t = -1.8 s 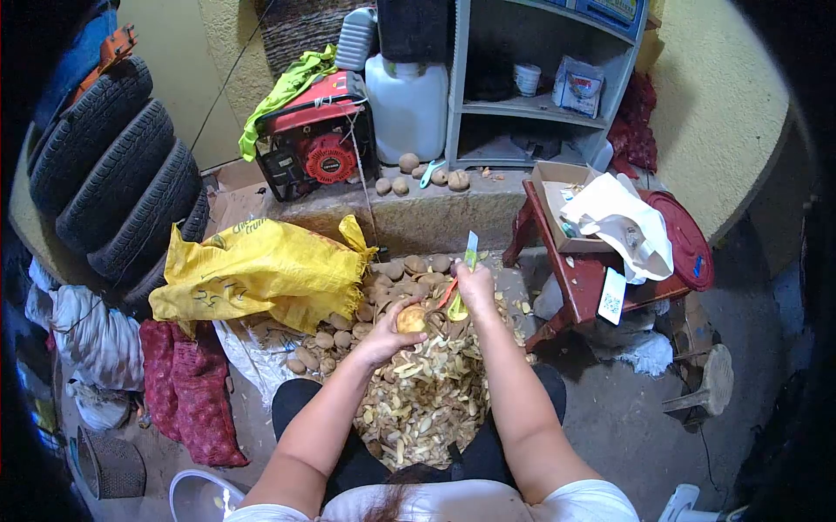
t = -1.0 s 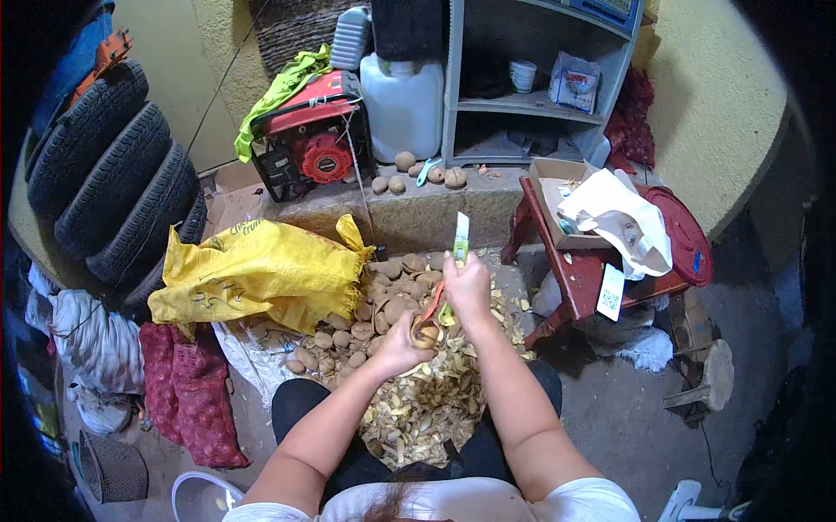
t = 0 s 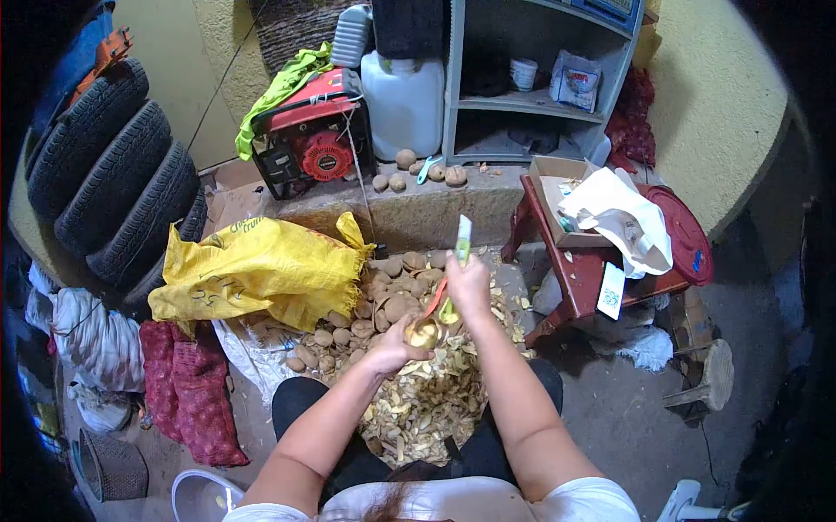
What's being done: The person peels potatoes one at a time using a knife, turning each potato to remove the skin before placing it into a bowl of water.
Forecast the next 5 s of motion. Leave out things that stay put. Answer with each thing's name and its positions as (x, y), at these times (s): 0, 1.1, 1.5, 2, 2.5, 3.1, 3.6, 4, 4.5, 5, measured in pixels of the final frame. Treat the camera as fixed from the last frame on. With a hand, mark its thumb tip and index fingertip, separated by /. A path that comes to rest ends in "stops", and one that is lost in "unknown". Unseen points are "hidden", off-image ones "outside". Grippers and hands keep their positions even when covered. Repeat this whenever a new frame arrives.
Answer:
green knife and orange peeler bunch: (461, 257) (490, 252) (453, 259) (477, 251) (472, 254) (488, 254) (498, 250) (471, 254) (472, 254) (452, 258)
left hand: (432, 357)/(427, 317) (423, 356)/(414, 324) (430, 356)/(421, 321) (422, 355)/(418, 319) (429, 350)/(420, 313) (420, 367)/(430, 321) (412, 370)/(432, 327) (426, 368)/(437, 326) (434, 348)/(425, 317) (435, 347)/(420, 314)
right hand: (453, 253)/(458, 265) (482, 244)/(486, 259) (443, 259)/(451, 270) (466, 246)/(469, 259) (461, 248)/(465, 261) (478, 246)/(479, 261) (488, 241)/(488, 255) (460, 250)/(464, 264) (461, 249)/(466, 261) (441, 255)/(451, 269)

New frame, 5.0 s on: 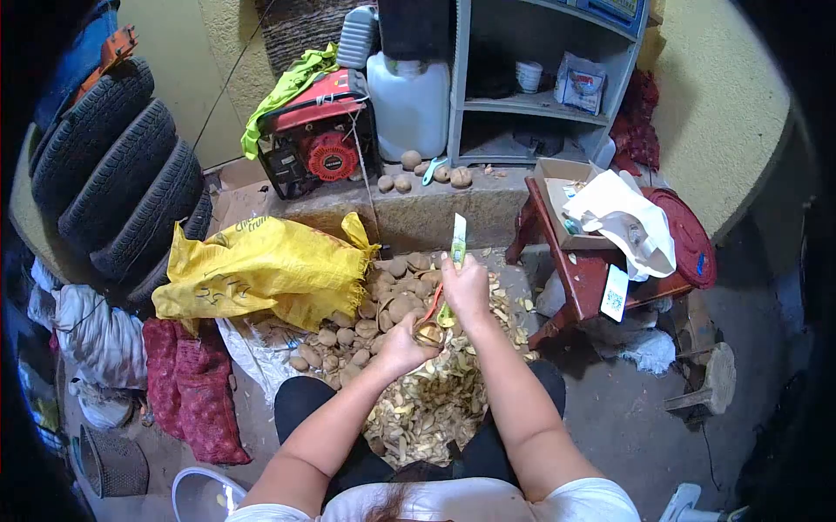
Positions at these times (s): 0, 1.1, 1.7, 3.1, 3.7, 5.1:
green knife and orange peeler bunch: (457, 258) (462, 257) (483, 253) (464, 259) (513, 247) (499, 253)
left hand: (439, 348)/(425, 314) (443, 357)/(429, 318) (438, 354)/(432, 318) (439, 354)/(432, 319) (425, 354)/(428, 314) (434, 365)/(436, 330)
right hand: (446, 256)/(456, 269) (451, 255)/(459, 266) (473, 247)/(478, 260) (453, 259)/(463, 270) (504, 239)/(506, 254) (490, 245)/(493, 259)

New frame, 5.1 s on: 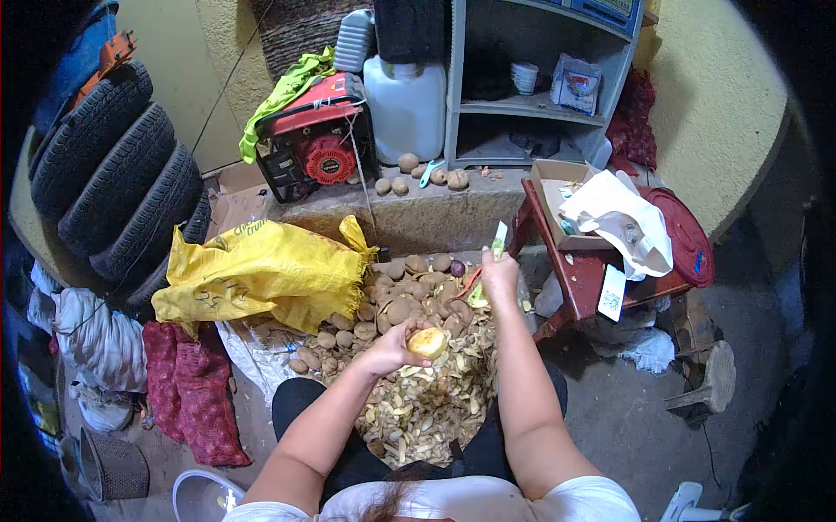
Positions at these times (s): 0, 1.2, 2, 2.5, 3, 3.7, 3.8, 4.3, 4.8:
green knife and orange peeler bunch: (495, 254) (481, 299) (472, 296) (471, 308) (470, 315) (472, 320) (471, 320) (459, 323) (482, 276)
round potato: (426, 342) outside hidden hidden hidden hidden hidden hidden hidden
oval potato: hidden hidden hidden hidden hidden hidden hidden (358, 360) (398, 312)
left hand: (431, 366)/(433, 331) outside (334, 344)/(330, 337) (374, 356)/(367, 351) (364, 358)/(365, 352) (358, 366)/(362, 354) (361, 371)/(364, 357) (369, 377)/(367, 364) (386, 295)/(402, 300)
right hand: (487, 247)/(489, 260) (467, 295)/(473, 300) (460, 295)/(472, 298) (460, 307)/(472, 311) (458, 315)/(469, 321) (461, 321)/(475, 324) (459, 322)/(475, 328) (449, 324)/(467, 330) (469, 271)/(476, 282)

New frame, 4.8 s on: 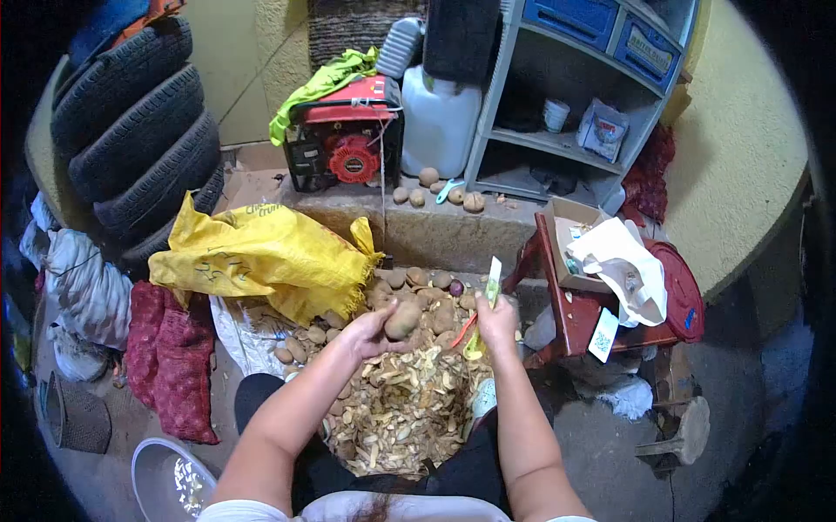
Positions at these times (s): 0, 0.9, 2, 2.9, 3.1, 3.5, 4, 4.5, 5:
green knife and orange peeler bunch: (490, 299) (451, 286) (471, 281) (482, 281) (464, 282) (483, 285) (467, 284) stops
oval potato: (402, 320) (409, 348) (408, 341) (410, 348) (407, 350) (408, 358) (408, 340) (412, 345) (415, 350)
left hand: (394, 302)/(407, 309) (404, 324)/(416, 332) (400, 321)/(408, 327) (400, 326)/(412, 329) (402, 327)/(413, 329) (405, 333)/(412, 336) (401, 325)/(416, 330) (403, 323)/(418, 327) (408, 328)/(420, 338)
right hand: (479, 292)/(483, 304) (442, 283)/(449, 293) (460, 276)/(463, 287) (473, 275)/(475, 287) (454, 277)/(455, 291) (474, 279)/(474, 290) (459, 278)/(463, 287) (449, 281)/(453, 291) (453, 285)/(456, 299)

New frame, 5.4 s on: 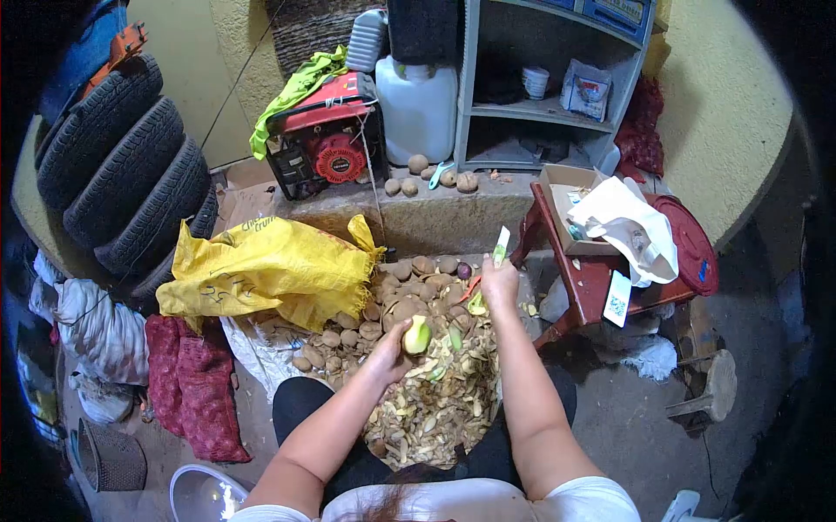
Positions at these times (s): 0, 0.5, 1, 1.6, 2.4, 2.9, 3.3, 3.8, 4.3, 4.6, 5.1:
green knife and orange peeler bunch: (496, 261) (463, 268) (489, 265) (467, 272) (492, 260) (463, 272) (491, 266) (473, 270) (478, 266) (458, 274) (478, 274)
right hand: (486, 255)/(492, 268) (450, 268)/(458, 279) (480, 258)/(481, 272) (455, 271)/(461, 284) (483, 253)/(487, 266) (453, 270)/(459, 283) (482, 262)/(485, 274) (464, 265)/(466, 277) (471, 259)/(472, 271) (448, 273)/(457, 280) (469, 270)/(474, 281)

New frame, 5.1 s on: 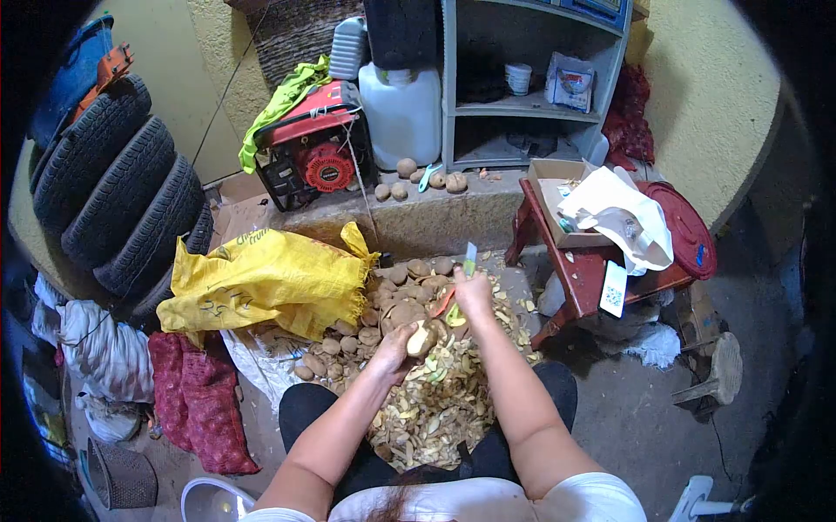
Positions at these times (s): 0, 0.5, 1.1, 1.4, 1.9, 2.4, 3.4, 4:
green knife and orange peeler bunch: (468, 273) (470, 264) (461, 271) (487, 263) (466, 266) (486, 259) (475, 265) (480, 264)
left hand: (412, 323)/(422, 327) (394, 315)/(416, 319) (410, 320)/(424, 325) (408, 323)/(428, 329) (407, 317)/(420, 326) (394, 313)/(416, 320) (409, 321)/(422, 327) (414, 328)/(429, 335)
right hand: (459, 269)/(464, 281) (460, 261)/(464, 274) (449, 268)/(455, 280) (476, 260)/(481, 274) (455, 263)/(460, 272) (478, 252)/(481, 268) (463, 261)/(467, 274) (471, 261)/(475, 274)

